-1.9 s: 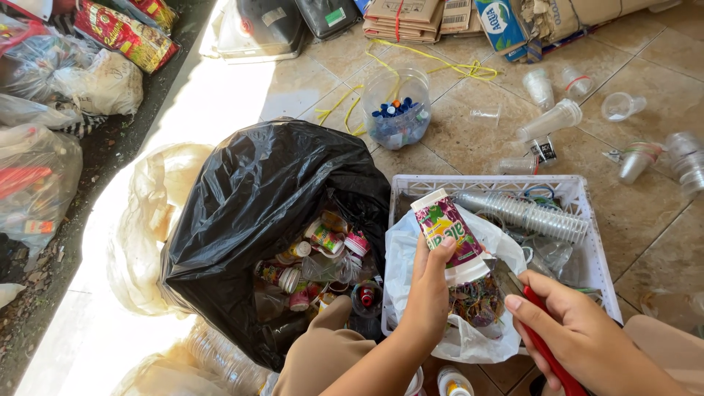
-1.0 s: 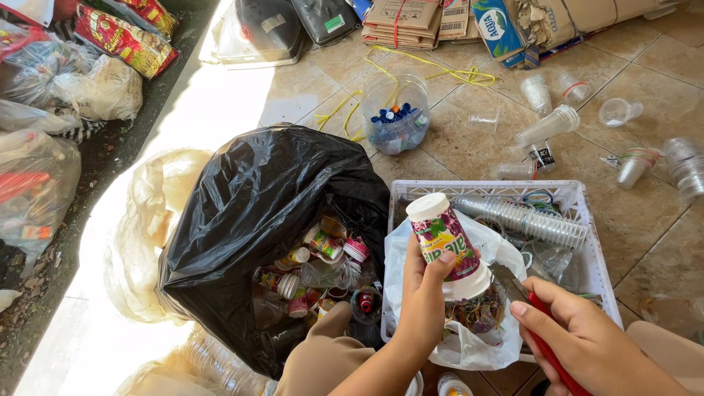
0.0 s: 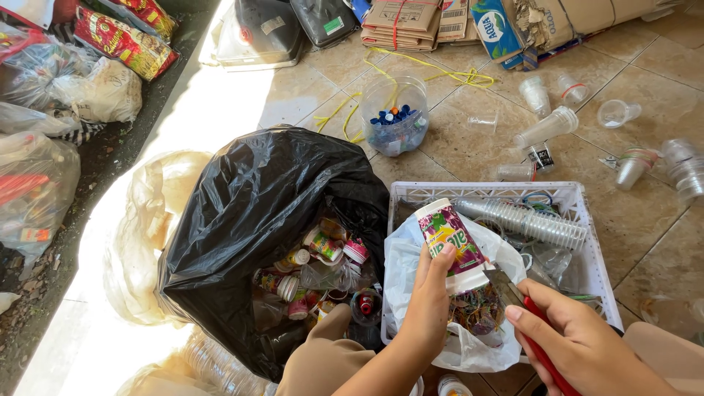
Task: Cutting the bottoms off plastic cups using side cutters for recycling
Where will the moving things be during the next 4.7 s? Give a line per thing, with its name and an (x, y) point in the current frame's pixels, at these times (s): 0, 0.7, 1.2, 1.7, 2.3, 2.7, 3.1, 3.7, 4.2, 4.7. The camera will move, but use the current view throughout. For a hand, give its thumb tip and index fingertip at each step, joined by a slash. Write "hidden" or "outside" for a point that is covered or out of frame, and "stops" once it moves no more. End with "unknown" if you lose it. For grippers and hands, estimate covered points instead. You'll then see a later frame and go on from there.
purple printed plastic cup: (452, 244) (449, 243) (455, 245) (458, 250) (452, 247) (444, 244) (469, 253) (489, 262) (489, 268) (484, 267)
red-handled cutter knife: (537, 334) (543, 333) (539, 336) (541, 335) (530, 322) (526, 322) (552, 312) (561, 312) (569, 310) (554, 305)
left hand: (446, 250)/(459, 237) (444, 251)/(452, 231) (446, 252)/(458, 234) (448, 255)/(464, 241) (438, 250)/(463, 246) (431, 247)/(451, 234) (451, 250)/(476, 247) (475, 258)/(502, 264) (470, 255)/(506, 269) (471, 254)/(503, 266)
right hand: (516, 312)/(502, 307) (520, 307)/(512, 316) (518, 312)/(505, 315) (521, 310)/(506, 311) (514, 308)/(510, 317) (513, 309)/(511, 318) (511, 322)/(514, 284) (525, 318)/(519, 311) (530, 296)/(519, 287) (516, 303)/(510, 296)

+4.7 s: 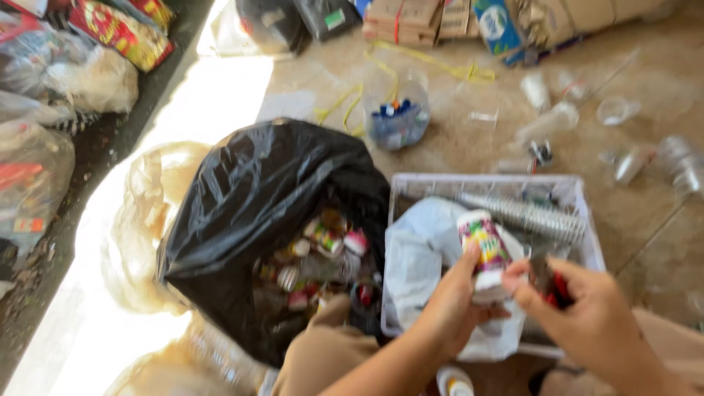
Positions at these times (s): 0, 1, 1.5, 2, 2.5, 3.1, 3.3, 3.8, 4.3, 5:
purple printed plastic cup: (485, 254) (438, 242) (452, 246) (459, 240) (463, 241) (464, 239) (443, 238) stops
red-handled cutter knife: (553, 290) (540, 266) (546, 275) (556, 297) (557, 307) (556, 301) (562, 302) (552, 293) (526, 322) (526, 332)
left hand: (472, 240)/(504, 253) (413, 227)/(452, 231) (429, 238)/(464, 241) (447, 242)/(464, 240) (454, 250)/(459, 229) (445, 237)/(473, 242) (418, 226)/(455, 230) (423, 227)/(461, 231) (434, 227)/(461, 225) (433, 231)/(458, 231)
right hand: (516, 289)/(510, 282) (515, 267)/(545, 287) (509, 285)/(508, 269) (520, 268)/(517, 276) (520, 277)/(514, 276) (524, 277)/(523, 280) (523, 275)/(524, 280) (513, 279)/(507, 263) (513, 277)/(501, 291) (508, 282)/(503, 303)

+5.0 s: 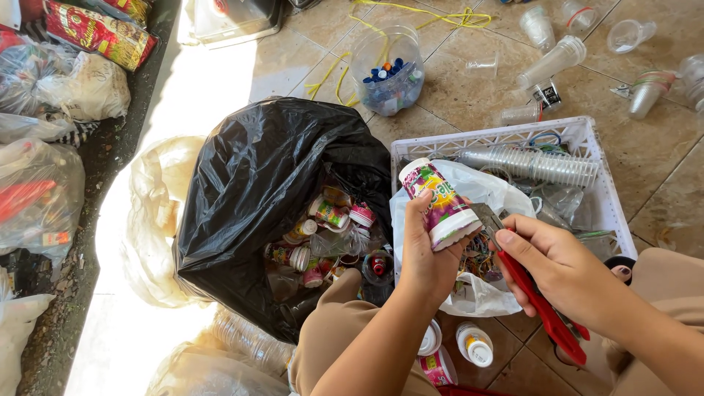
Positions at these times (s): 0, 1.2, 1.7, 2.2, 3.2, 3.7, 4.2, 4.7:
left hand: (423, 197)/(450, 193) (431, 200)/(434, 193) (428, 196)/(432, 191) (435, 196)/(436, 190) (427, 198)/(434, 189) (431, 200)/(411, 185) (438, 199)/(438, 194) (435, 199)/(423, 190)

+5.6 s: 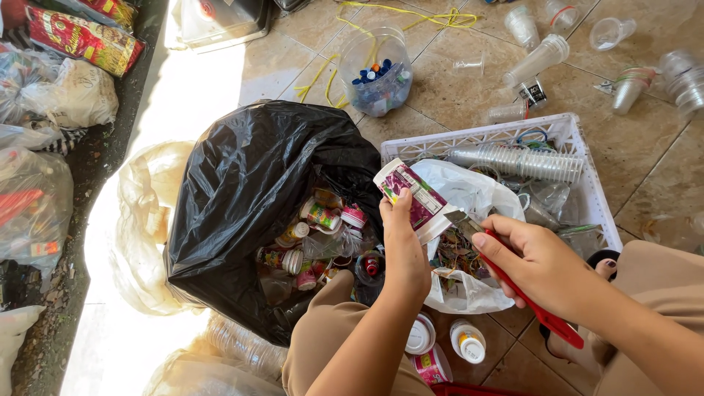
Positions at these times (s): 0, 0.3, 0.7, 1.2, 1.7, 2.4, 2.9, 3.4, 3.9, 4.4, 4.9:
purple printed plastic cup: (415, 198) (412, 197) (412, 197) (418, 201) (416, 204) (427, 207) (437, 211) (445, 218) (451, 217) (440, 211) (438, 212)
red-handled cutter knife: (514, 278) (515, 279) (514, 276) (513, 271) (512, 270) (514, 267) (513, 267) (515, 271) (536, 241) (522, 268) (510, 269)
left hand: (401, 197)/(412, 190) (403, 194)/(405, 185) (408, 195)/(399, 183) (412, 198)/(397, 192) (408, 201)/(405, 198) (420, 201)/(434, 198) (423, 201)/(449, 202) (428, 204)/(456, 207) (430, 202)/(462, 204) (419, 199)/(450, 195) (419, 200)/(445, 200)
right hand: (481, 240)/(484, 259) (480, 241)/(482, 260) (480, 238)/(482, 257) (480, 236)/(485, 256) (479, 235)/(483, 253) (486, 221)/(486, 243) (488, 221)/(483, 238) (484, 226)/(483, 244) (498, 218)/(500, 211) (497, 229)/(486, 229) (482, 234)/(474, 230)

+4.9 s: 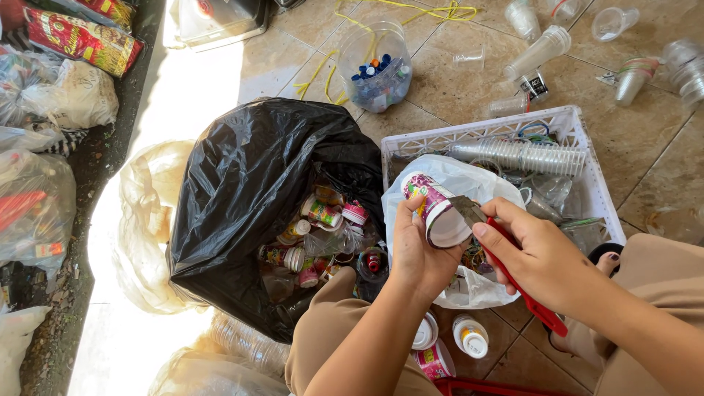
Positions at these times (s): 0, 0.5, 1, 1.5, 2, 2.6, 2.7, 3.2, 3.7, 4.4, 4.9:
purple printed plastic cup: (437, 210) (438, 209) (437, 209) (437, 209) (431, 202) (430, 202) (436, 206) (442, 214) (441, 219) (438, 223) (472, 342)
red-handled cutter knife: (509, 266) (511, 261) (512, 262) (510, 262) (511, 263) (510, 264) (510, 262) (505, 264) (495, 264) (560, 236) (567, 229)
left hand: (418, 198)/(443, 197) (417, 198)/(444, 196) (416, 198)/(446, 195) (420, 199)/(444, 197) (420, 197)/(437, 194) (422, 196)/(440, 193) (425, 198)/(442, 197) (429, 199)/(453, 201) (422, 205)/(450, 200) (442, 229)/(415, 206) (472, 363)/(470, 332)
right hand: (481, 232)/(473, 228) (486, 227)/(478, 215) (487, 225)/(479, 212) (485, 227)/(476, 217) (485, 226)/(477, 218) (483, 229)/(476, 223) (484, 227)/(477, 220) (480, 230)/(474, 221) (469, 226)/(464, 238) (519, 200)/(515, 192) (543, 198)/(536, 189)

